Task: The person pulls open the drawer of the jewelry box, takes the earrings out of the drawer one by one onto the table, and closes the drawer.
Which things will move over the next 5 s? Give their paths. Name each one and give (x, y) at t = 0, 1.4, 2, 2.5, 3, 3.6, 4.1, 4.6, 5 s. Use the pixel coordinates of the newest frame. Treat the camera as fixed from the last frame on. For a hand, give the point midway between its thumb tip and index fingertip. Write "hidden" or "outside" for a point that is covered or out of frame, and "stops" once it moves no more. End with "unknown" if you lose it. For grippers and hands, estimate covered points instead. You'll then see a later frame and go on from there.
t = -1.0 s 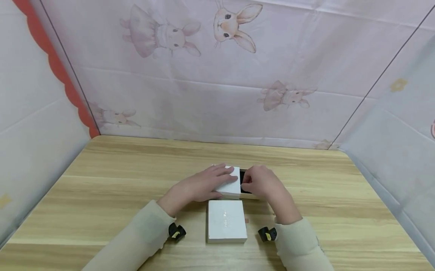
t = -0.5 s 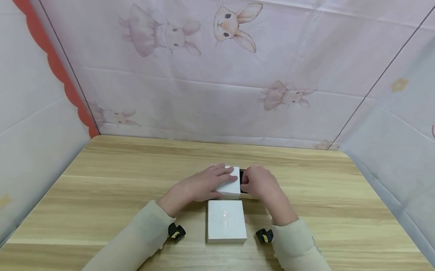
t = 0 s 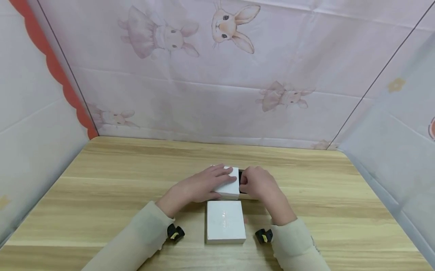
small silver earring: hidden hidden (241, 187) (241, 188) (241, 188) (245, 184) (252, 182) (258, 182) (261, 181)
right hand: (240, 188) (242, 187) (241, 188) (242, 187) (242, 188) (246, 185) (252, 183) (257, 181) (261, 181)

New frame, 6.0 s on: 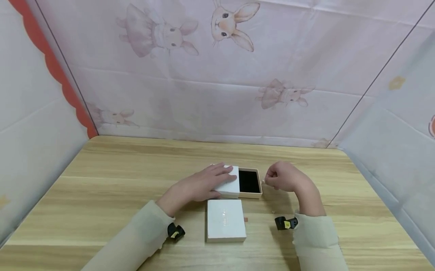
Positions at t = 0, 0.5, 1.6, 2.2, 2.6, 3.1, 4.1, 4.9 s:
small silver earring: (264, 181) (266, 182) (266, 187) (266, 190) hidden hidden hidden hidden
right hand: (264, 182) (266, 183) (271, 187) (270, 188) (270, 189) (269, 189) (261, 186) (260, 187)

